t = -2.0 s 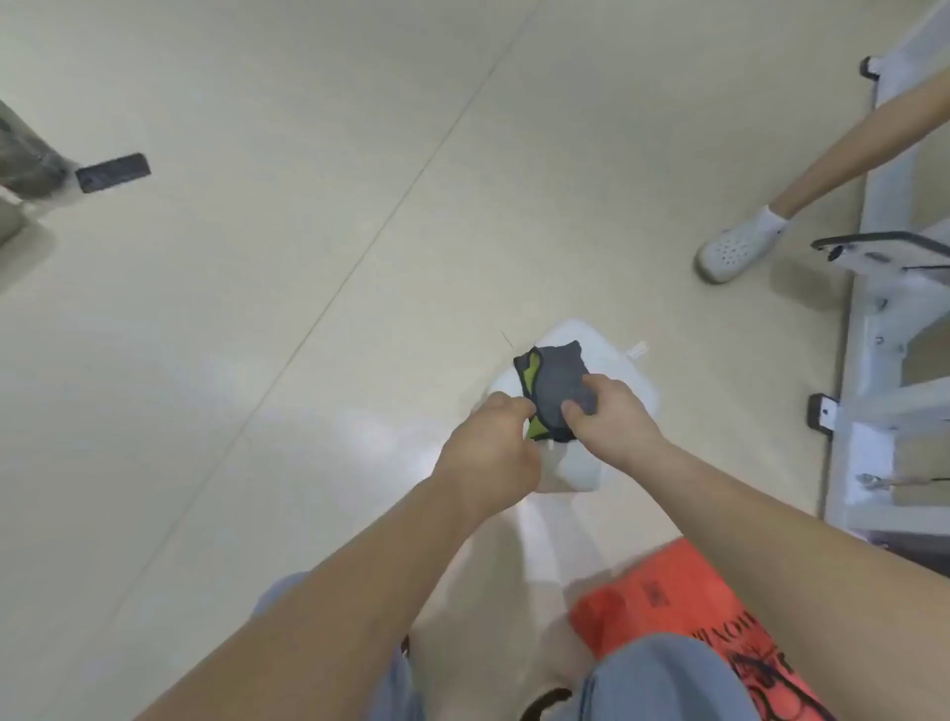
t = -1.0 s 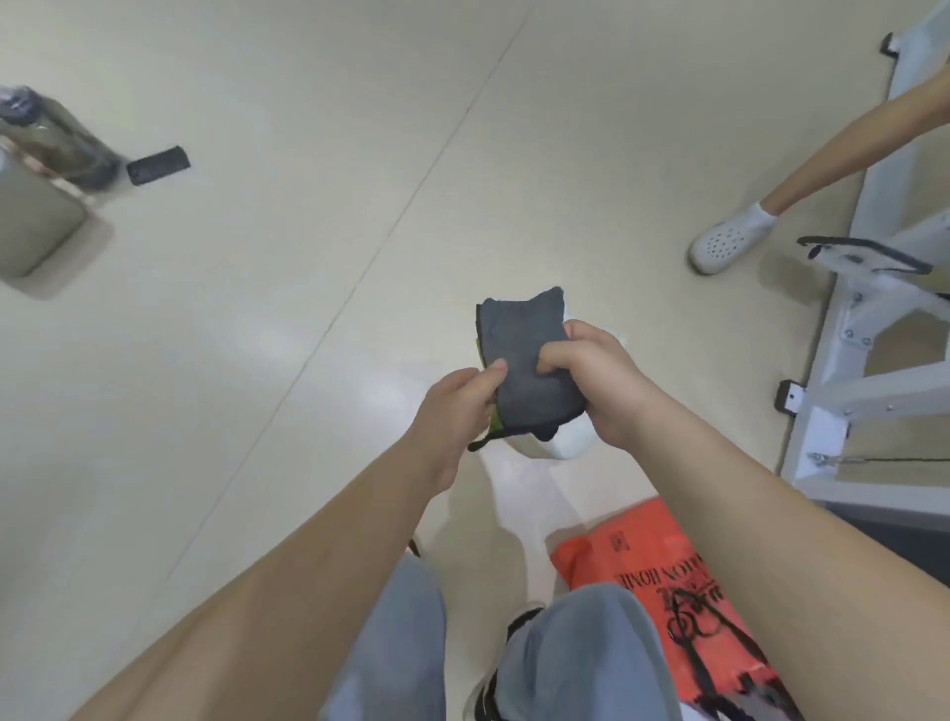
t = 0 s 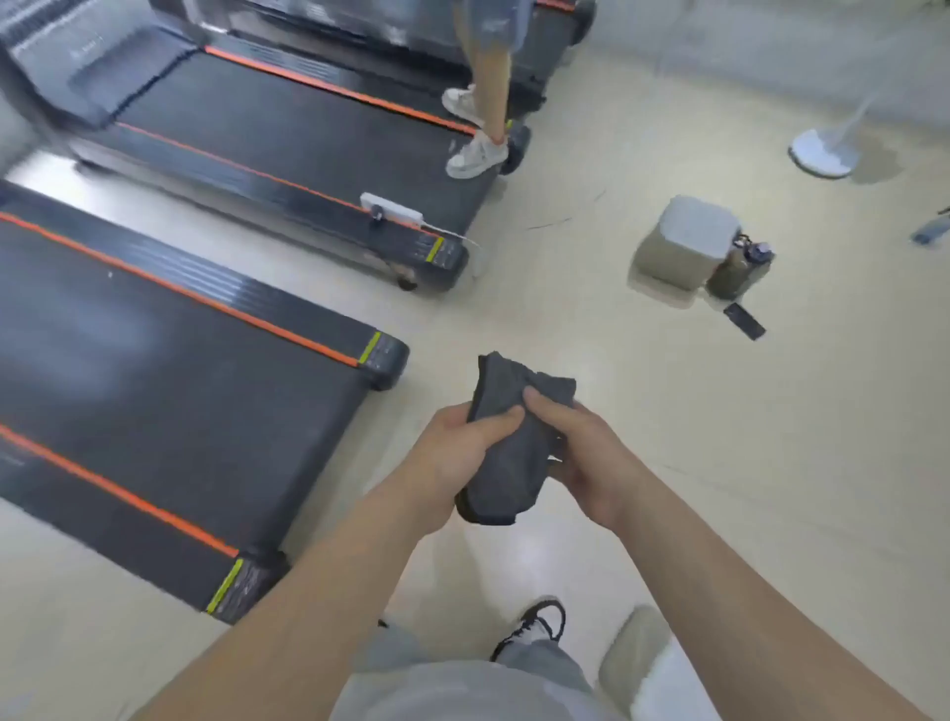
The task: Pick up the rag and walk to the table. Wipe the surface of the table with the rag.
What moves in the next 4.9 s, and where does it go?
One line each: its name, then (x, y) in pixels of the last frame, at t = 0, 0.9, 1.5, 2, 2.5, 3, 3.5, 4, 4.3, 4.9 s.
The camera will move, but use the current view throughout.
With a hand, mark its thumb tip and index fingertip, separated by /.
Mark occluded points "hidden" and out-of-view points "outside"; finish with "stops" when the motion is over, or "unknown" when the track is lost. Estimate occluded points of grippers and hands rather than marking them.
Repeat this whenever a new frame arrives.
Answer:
dark gray and green rag: (512, 437) outside outside outside outside outside outside outside outside outside
left hand: (521, 415)/(532, 416) outside outside outside outside outside outside outside outside outside
right hand: (523, 394)/(512, 396) outside outside outside outside outside outside outside outside outside

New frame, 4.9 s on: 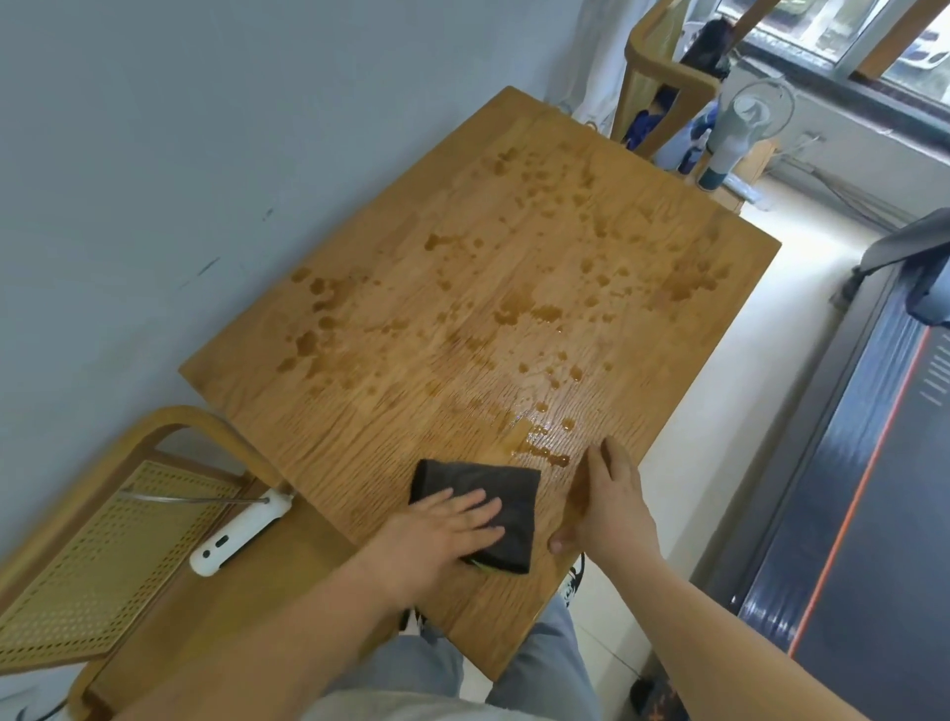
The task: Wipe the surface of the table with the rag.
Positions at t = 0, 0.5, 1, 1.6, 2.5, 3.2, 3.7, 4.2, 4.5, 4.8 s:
dark gray and green rag: (477, 511) (490, 456) (535, 436) (551, 411) (511, 376) (496, 516) (488, 540) (497, 580) (510, 547) (485, 471)
left hand: (453, 537)/(504, 510) (483, 491)/(523, 453) (542, 482)/(574, 440) (527, 439)/(577, 419) (502, 411)/(537, 372) (462, 553)/(518, 528) (461, 587)/(512, 536) (467, 619)/(518, 577) (535, 589)/(550, 523) (485, 521)/(513, 456)
right hand: (543, 543)/(598, 435) (549, 541)/(612, 435) (549, 534)/(618, 429) (544, 534)/(610, 429) (543, 537)/(609, 430) (551, 530)/(608, 433) (558, 533)/(604, 438) (581, 525)/(602, 445) (631, 498)/(617, 511) (655, 490)/(637, 509)

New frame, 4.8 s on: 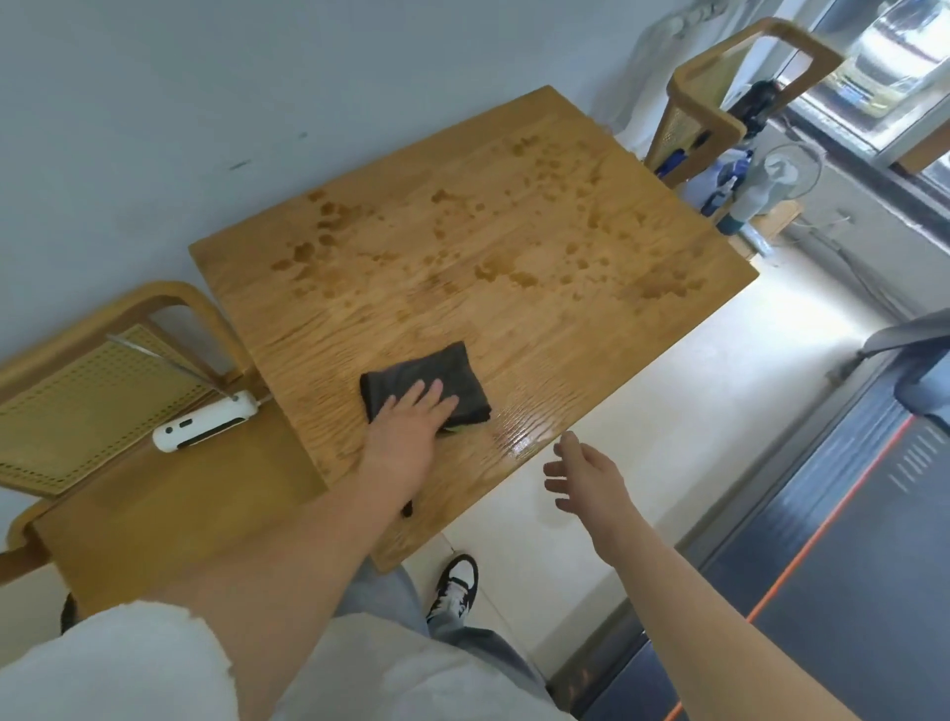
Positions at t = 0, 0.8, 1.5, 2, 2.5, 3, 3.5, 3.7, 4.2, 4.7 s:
dark gray and green rag: (426, 392) (363, 403) (318, 323) (380, 284) (320, 268) (301, 261) (317, 195) (289, 241) (336, 234) (365, 209)
left hand: (414, 436)/(454, 386) (344, 441)/(391, 410) (256, 298)/(276, 290) (266, 347)/(253, 284) (246, 341)/(253, 282) (238, 332)/(255, 284) (235, 324)/(253, 281) (235, 328)/(255, 284) (294, 344)/(255, 284) (295, 346)/(255, 284)
right hand: (566, 432)/(550, 452) (404, 352)/(404, 375) (292, 348)/(313, 325) (348, 301)/(376, 273) (300, 293)/(313, 265) (278, 295)/(292, 262) (287, 215)/(307, 187) (269, 275)/(280, 242) (307, 263)/(326, 234) (335, 232)/(357, 206)

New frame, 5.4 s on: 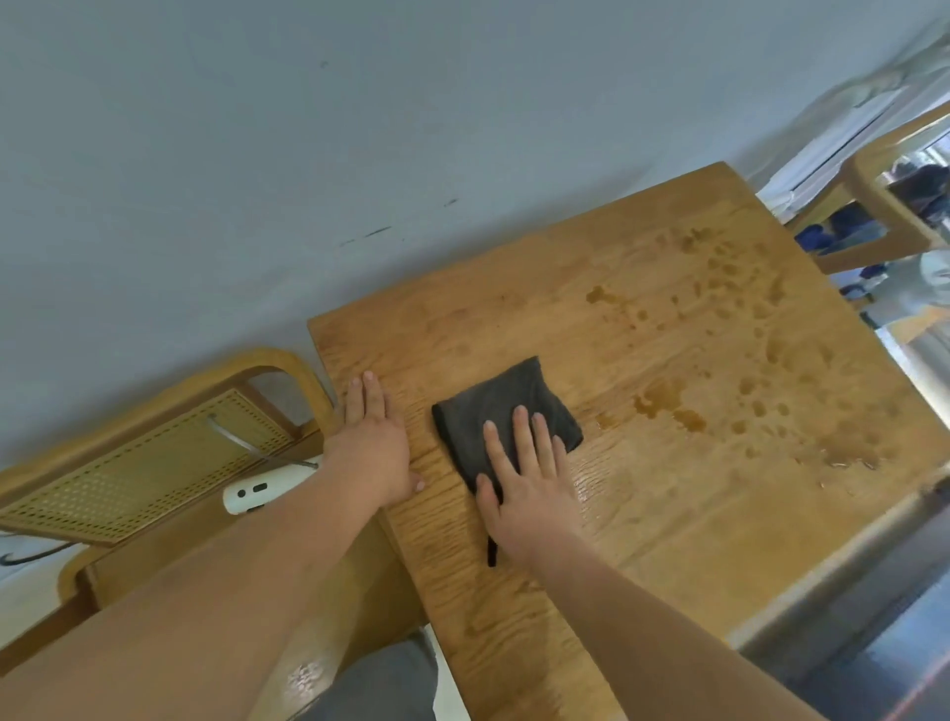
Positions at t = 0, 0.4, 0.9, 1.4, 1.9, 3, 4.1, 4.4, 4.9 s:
dark gray and green rag: (506, 422) (535, 485) (657, 553) (638, 504) (599, 423) (743, 410) (750, 384) (728, 414) (699, 426)
left hand: (425, 474)/(390, 377) (535, 550)/(533, 471) (672, 601)/(653, 534) (676, 541)/(641, 489) (647, 451)/(602, 416) (729, 422)/(705, 400) (682, 500)/(615, 407) (681, 501)/(614, 406) (621, 453)/(600, 416)
right hand: (485, 476)/(496, 422) (641, 547)/(647, 484) (805, 591)/(786, 547) (791, 543)/(774, 496) (697, 417)/(689, 349) (761, 408)/(726, 369) (722, 407)/(737, 366) (724, 439)/(719, 388) (694, 458)/(685, 402)

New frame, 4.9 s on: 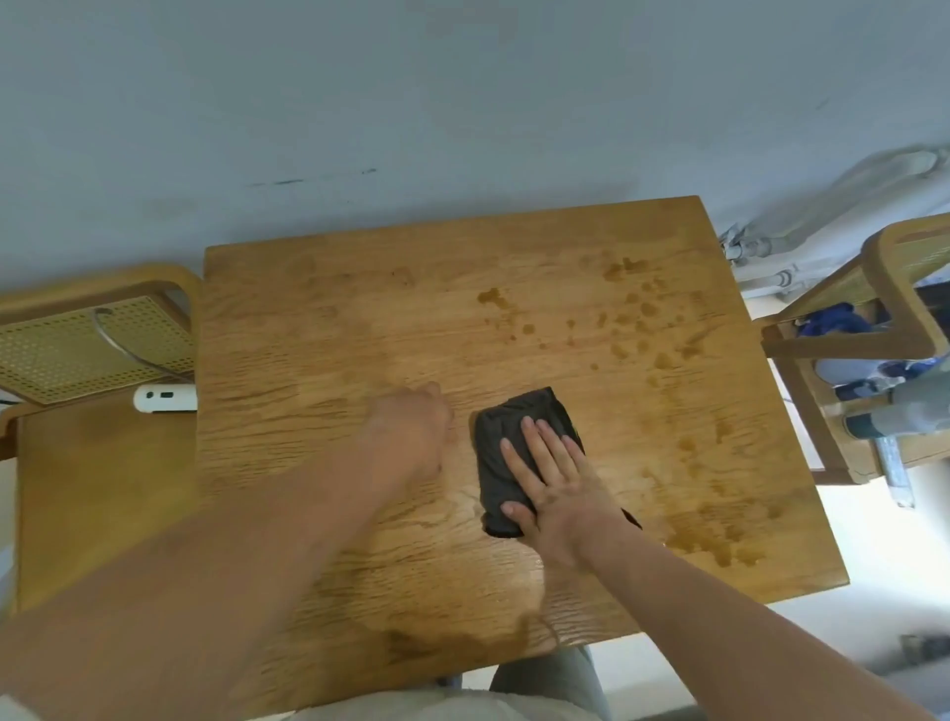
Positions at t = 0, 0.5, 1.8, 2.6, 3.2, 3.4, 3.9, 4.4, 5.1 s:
dark gray and green rag: (527, 459) (503, 430) (538, 259) (498, 332) (571, 344) (607, 367) (627, 286) (653, 245) (707, 285)
left hand: (430, 458)/(435, 418) (418, 396)/(397, 296) (416, 394)/(394, 295) (418, 397)/(396, 297) (523, 370)/(500, 292) (556, 396)/(522, 300) (564, 398)/(521, 300) (562, 396)/(522, 299) (602, 391)/(561, 298)
right hand: (509, 489)/(523, 430) (482, 473)/(483, 415) (504, 270)/(535, 244) (479, 359)/(493, 315) (553, 375)/(560, 325) (602, 403)/(593, 354) (606, 311)/(614, 271) (631, 266)/(641, 233) (692, 309)/(699, 274)

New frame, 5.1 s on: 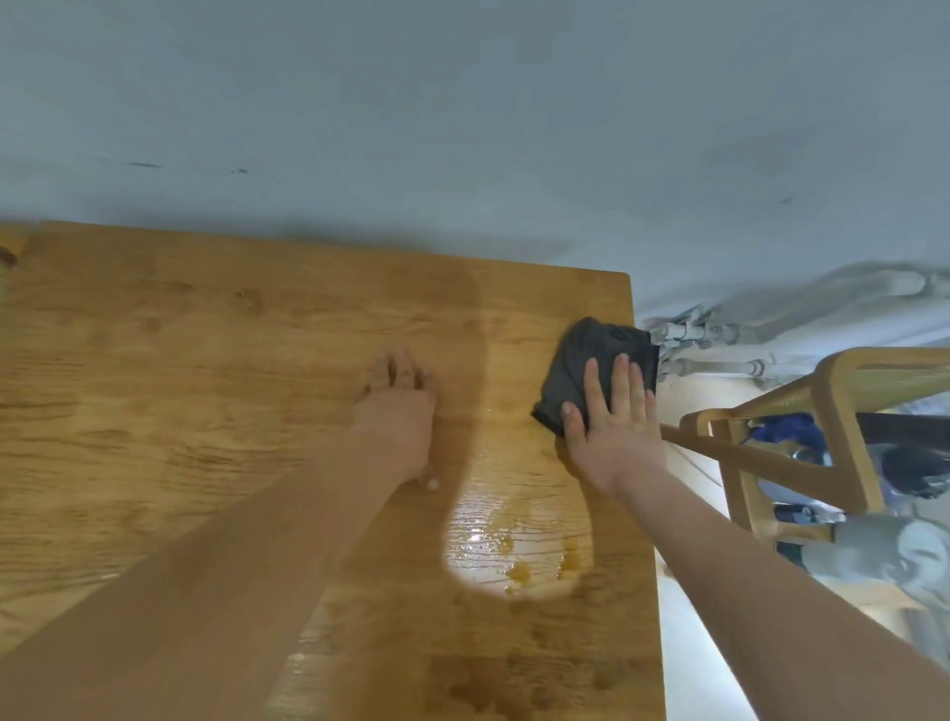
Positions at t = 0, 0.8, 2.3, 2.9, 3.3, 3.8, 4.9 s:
dark gray and green rag: (598, 381) (548, 304) (461, 518) (509, 698) (418, 706) (630, 671) (515, 611)
left hand: (435, 483)/(424, 360) (437, 480)/(428, 356) (314, 591)/(349, 496) (291, 695)/(328, 605) (333, 716)/(365, 619) (489, 679)/(494, 589) (398, 589)/(405, 509)
right hand: (571, 405)/(597, 364) (521, 325)/(540, 284) (417, 542)/(453, 486) outside/(520, 666) outside/(422, 670) (603, 708)/(629, 637) (486, 668)/(502, 592)

